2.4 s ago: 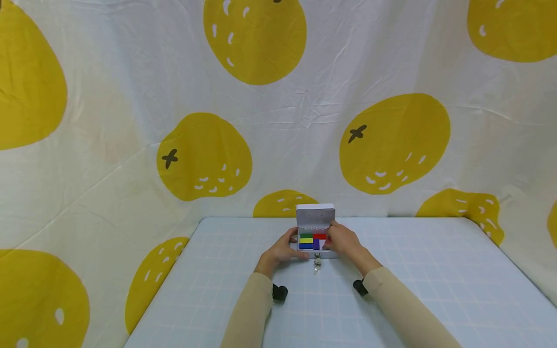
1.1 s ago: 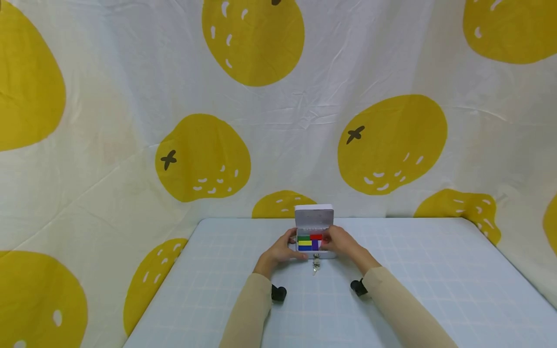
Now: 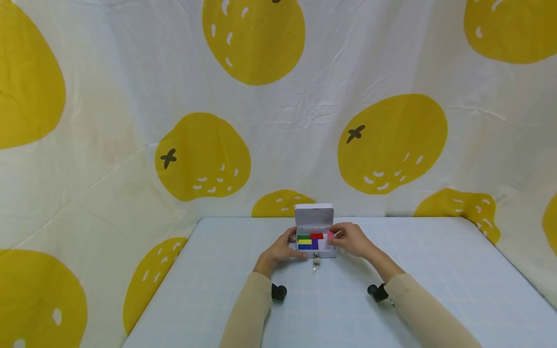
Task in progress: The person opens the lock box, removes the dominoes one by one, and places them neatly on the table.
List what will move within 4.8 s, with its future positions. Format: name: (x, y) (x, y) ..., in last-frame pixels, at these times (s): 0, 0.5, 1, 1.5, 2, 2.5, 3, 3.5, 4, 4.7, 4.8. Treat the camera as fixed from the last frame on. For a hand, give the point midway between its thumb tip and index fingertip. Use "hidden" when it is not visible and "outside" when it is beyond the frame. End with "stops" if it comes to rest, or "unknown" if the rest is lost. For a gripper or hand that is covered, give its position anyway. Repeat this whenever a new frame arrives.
pink domino: (331, 237) (341, 238) (344, 242) (343, 243) (344, 244) (343, 244) (343, 244) hidden hidden hidden hidden
right hand: (328, 238) (339, 241) (342, 244) (342, 246) (342, 246) (345, 245) (342, 245) (325, 242) (317, 240) (309, 241) (309, 241)

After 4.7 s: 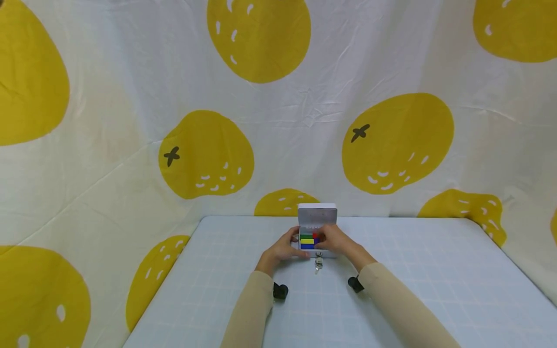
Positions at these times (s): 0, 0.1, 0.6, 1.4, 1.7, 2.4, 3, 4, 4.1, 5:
purple domino: (317, 243) (317, 243) (317, 243) (318, 243) (319, 243) (317, 238) (322, 236) (343, 235) (347, 236) (357, 242)
right hand: (312, 241) (312, 241) (314, 242) (315, 246) (314, 246) (315, 242) (319, 240) (343, 240) (345, 241) (357, 246)

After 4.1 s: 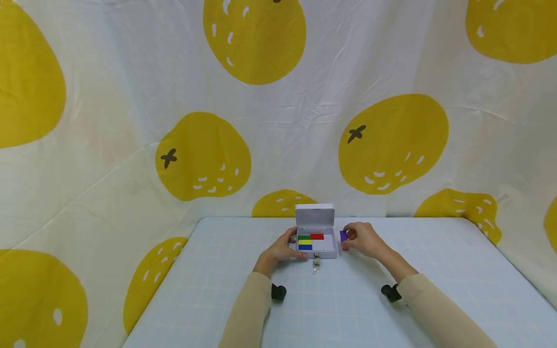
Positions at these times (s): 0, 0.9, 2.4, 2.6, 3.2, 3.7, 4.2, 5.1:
purple domino: (344, 236) (355, 242) stops
right hand: (343, 241) (355, 246) (355, 245) (354, 246) (344, 243) (329, 242) (316, 241) (310, 242)

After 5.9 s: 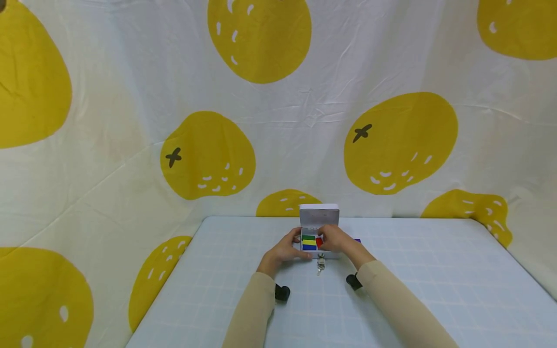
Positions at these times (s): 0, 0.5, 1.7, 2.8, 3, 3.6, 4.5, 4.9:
red domino: (319, 242) (320, 242) (324, 237) (358, 238) (361, 239) (368, 243) stops
right hand: (318, 244) (317, 247) (322, 242) (356, 244) (360, 245) (368, 247) stops

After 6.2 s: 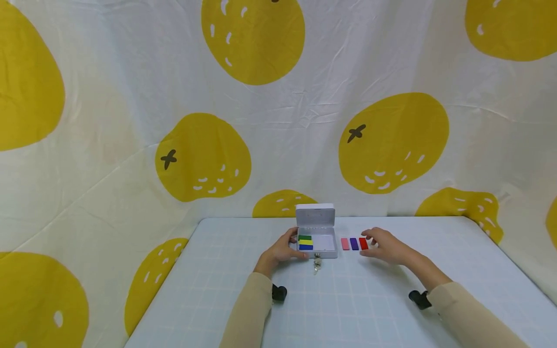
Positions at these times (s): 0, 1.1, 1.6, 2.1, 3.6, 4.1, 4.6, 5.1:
green domino: (305, 238) (305, 238) (305, 238) (305, 237) (314, 240) stops
right hand: (361, 248) (324, 243) (314, 241) (308, 242) (312, 245) stops

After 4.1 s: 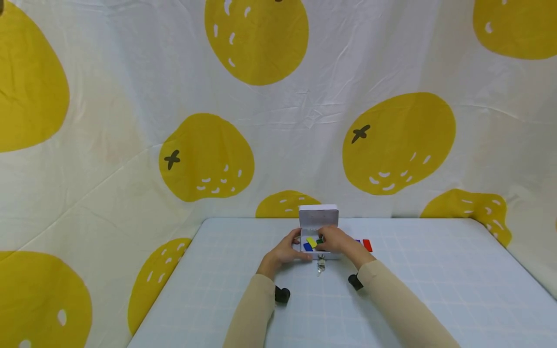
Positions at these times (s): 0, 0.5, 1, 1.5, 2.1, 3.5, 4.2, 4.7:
green domino: (319, 243) (319, 243) (319, 241) (321, 236) (331, 237) (367, 240) (376, 243) (376, 243)
right hand: (317, 247) (319, 248) (318, 248) (320, 240) (330, 242) (367, 246) (377, 247) (377, 248)

